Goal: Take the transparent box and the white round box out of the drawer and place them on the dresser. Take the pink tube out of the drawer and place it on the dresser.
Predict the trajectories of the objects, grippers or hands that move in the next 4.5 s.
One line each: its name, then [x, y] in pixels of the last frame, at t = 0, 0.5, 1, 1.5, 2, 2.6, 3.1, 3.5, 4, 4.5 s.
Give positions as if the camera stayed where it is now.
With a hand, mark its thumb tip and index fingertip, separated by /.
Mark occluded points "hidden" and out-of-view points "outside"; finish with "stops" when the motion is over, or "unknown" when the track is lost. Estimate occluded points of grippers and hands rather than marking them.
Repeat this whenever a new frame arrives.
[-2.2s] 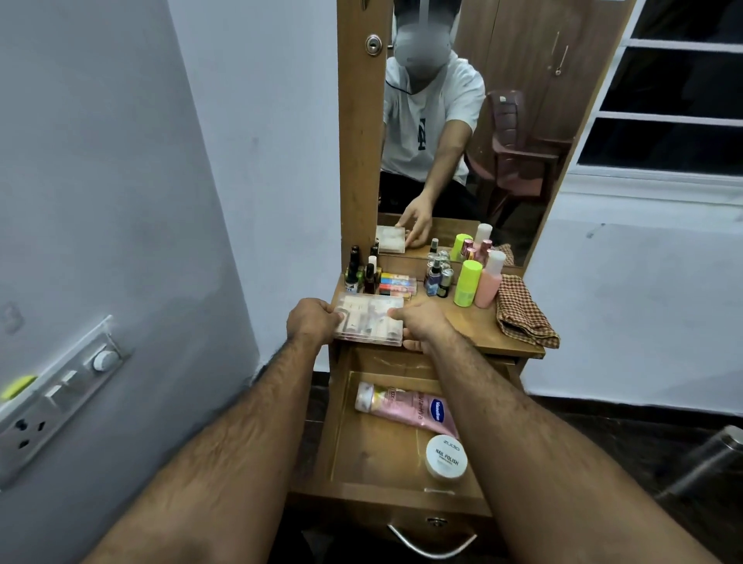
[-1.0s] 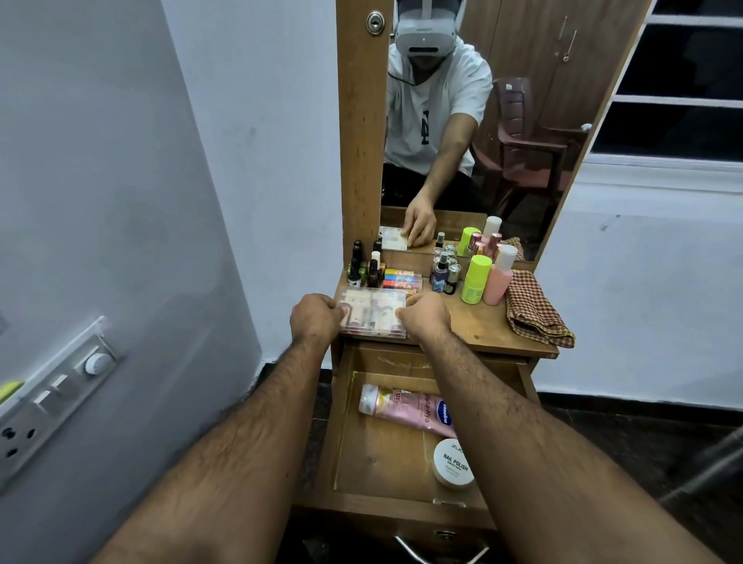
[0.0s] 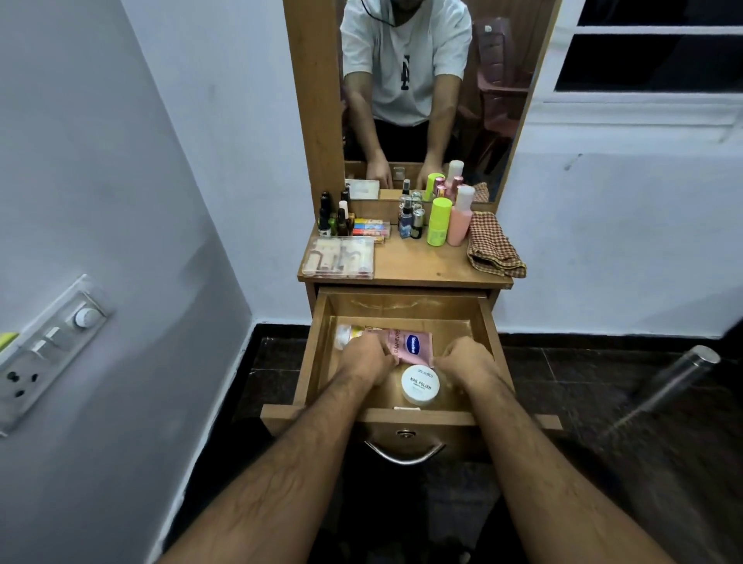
white round box: [419, 384] [421, 386] [416, 357] [358, 257] [340, 246] stops
pink lotion tube: [389, 343] [389, 343] [389, 343] [389, 343] [389, 343] [389, 343] [389, 343] [389, 364] [380, 364] [399, 354]
left hand: [396, 354]/[392, 359] [409, 378]/[403, 375] [400, 352]/[401, 356] [340, 249]/[338, 252] [329, 240]/[322, 245] [320, 231]/[315, 231] [357, 317]/[358, 316] [347, 329]/[348, 330] [363, 337]/[350, 335] [374, 323]/[362, 320]
right hand: [431, 359]/[442, 369] [430, 376]/[441, 376] [427, 357]/[431, 352] [379, 257]/[377, 252] [364, 244]/[361, 236] [380, 249]/[376, 238] [414, 314]/[411, 311] [428, 344]/[432, 345] [386, 366]/[397, 365] [406, 354]/[406, 343]

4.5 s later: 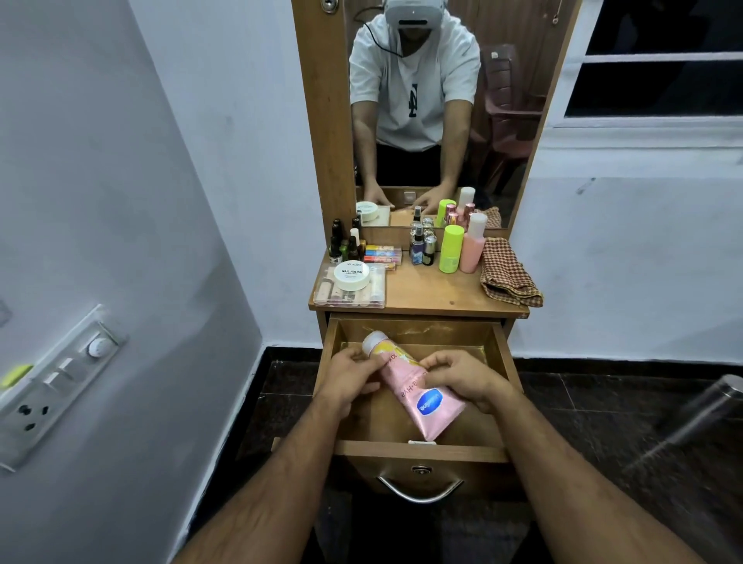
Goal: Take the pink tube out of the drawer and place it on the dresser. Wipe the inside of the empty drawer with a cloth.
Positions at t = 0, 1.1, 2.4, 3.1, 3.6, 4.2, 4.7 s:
pink lotion tube: [412, 385] [428, 265] [431, 272] stops
red checkered cloth: [507, 273] [507, 273] [507, 273] [507, 271] [513, 273] [517, 302] [468, 360]
left hand: [386, 354]/[374, 349] [397, 264]/[376, 237] [421, 268]/[419, 247] [498, 273]/[490, 265] [514, 273]/[499, 266] [511, 294]/[515, 303] [451, 349]/[458, 340]
right hand: [420, 387]/[420, 376] [470, 277]/[469, 275] [462, 280]/[469, 271] [528, 270]/[534, 282] [522, 285]/[523, 288] [535, 333]/[535, 315] [463, 365]/[452, 346]

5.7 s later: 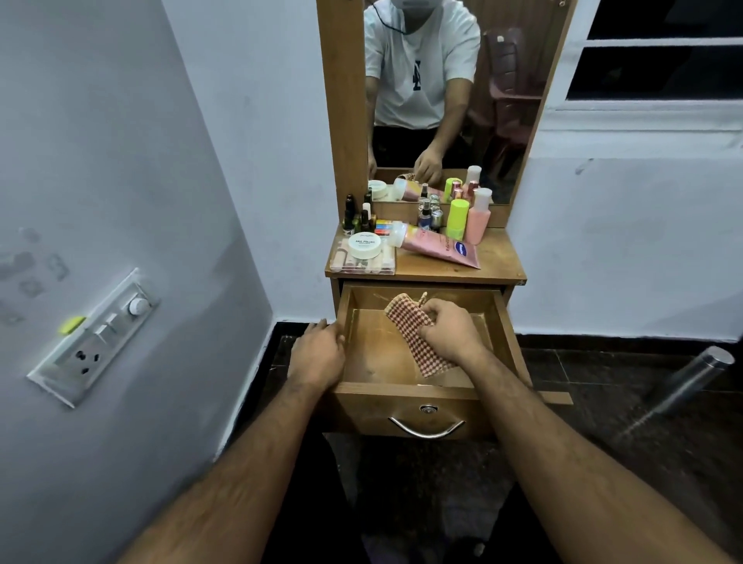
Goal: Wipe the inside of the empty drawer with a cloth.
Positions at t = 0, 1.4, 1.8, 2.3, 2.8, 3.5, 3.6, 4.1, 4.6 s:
red checkered cloth: [417, 334] [370, 354] [360, 343] [364, 359] [364, 376] [407, 378] [405, 383] [398, 386] [471, 384]
left hand: [339, 333]/[340, 328] [329, 349]/[344, 316] [326, 346]/[339, 320] [329, 341]/[340, 319] [331, 343]/[337, 320] [369, 357]/[353, 332] [370, 356]/[352, 333] [375, 355]/[355, 332] [381, 347]/[357, 329]
right hand: [420, 324]/[416, 311] [367, 352]/[350, 337] [354, 341]/[349, 325] [360, 351]/[350, 342] [359, 368]/[352, 377] [385, 373]/[381, 379] [384, 379]/[376, 385] [409, 383]/[404, 390] [458, 377]/[458, 372]

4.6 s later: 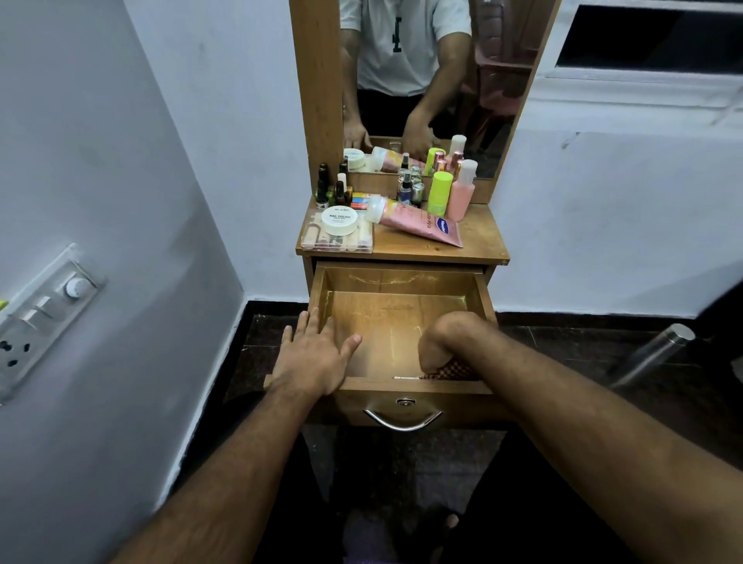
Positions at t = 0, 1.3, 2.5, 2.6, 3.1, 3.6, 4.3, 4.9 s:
red checkered cloth: [450, 369] [486, 349] [473, 333] [468, 341] [478, 309] [474, 296] [469, 291] [470, 340]
left hand: [357, 332]/[331, 313] [391, 330]/[362, 317] [392, 330]/[361, 321] [393, 332]/[361, 322] [392, 332]/[362, 324] [393, 333]/[363, 321] [391, 331]/[360, 321] [364, 322]/[334, 298]
right hand: [437, 363]/[437, 356] [466, 349]/[470, 338] [463, 335]/[461, 321] [458, 348]/[461, 340] [468, 336]/[464, 313] [464, 323]/[466, 301] [463, 306]/[466, 291] [449, 323]/[452, 316]

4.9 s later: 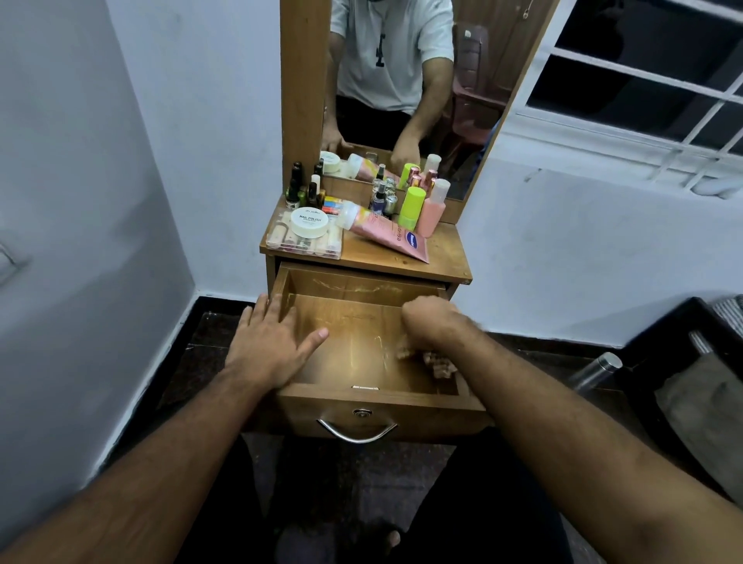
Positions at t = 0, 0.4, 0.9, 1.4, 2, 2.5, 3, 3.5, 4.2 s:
red checkered cloth: [430, 355] [406, 314] [399, 334] [373, 304] [385, 307] [337, 318] [330, 303] [297, 290] [345, 310]
left hand: [326, 328]/[296, 301] [324, 330]/[295, 309] [324, 329]/[296, 308] [315, 324]/[297, 306] [307, 323]/[294, 303] [304, 322]/[291, 303] [296, 323]/[282, 301] [294, 326]/[282, 302] [291, 326]/[280, 302]
right hand: [410, 337]/[413, 330] [419, 307]/[415, 301] [406, 308]/[405, 308] [387, 294]/[392, 292] [407, 295]/[416, 293] [349, 304]/[339, 296] [341, 302]/[338, 299] [314, 299]/[306, 286] [352, 298]/[349, 295]

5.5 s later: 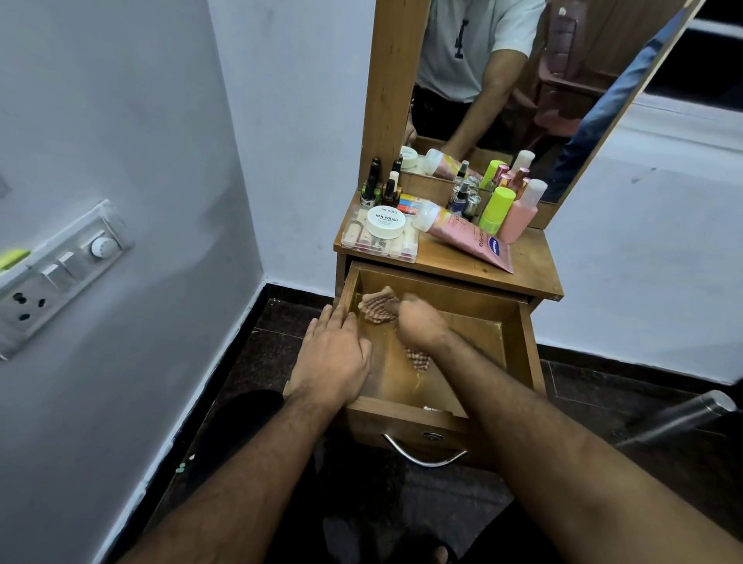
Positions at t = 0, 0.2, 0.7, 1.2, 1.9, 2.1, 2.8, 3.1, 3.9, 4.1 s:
red checkered cloth: [392, 321] [399, 362] [451, 334] [406, 342] [388, 381] [400, 395] [448, 396] [467, 357] [481, 369] [479, 375]
right hand: [405, 320]/[386, 308] [384, 348]/[367, 343] [458, 326]/[445, 314] [412, 333]/[393, 319] [373, 361]/[362, 363] [369, 383]/[368, 390] [468, 400]/[462, 406] [470, 355]/[463, 347] [486, 340]/[479, 333] [487, 379]/[484, 373]

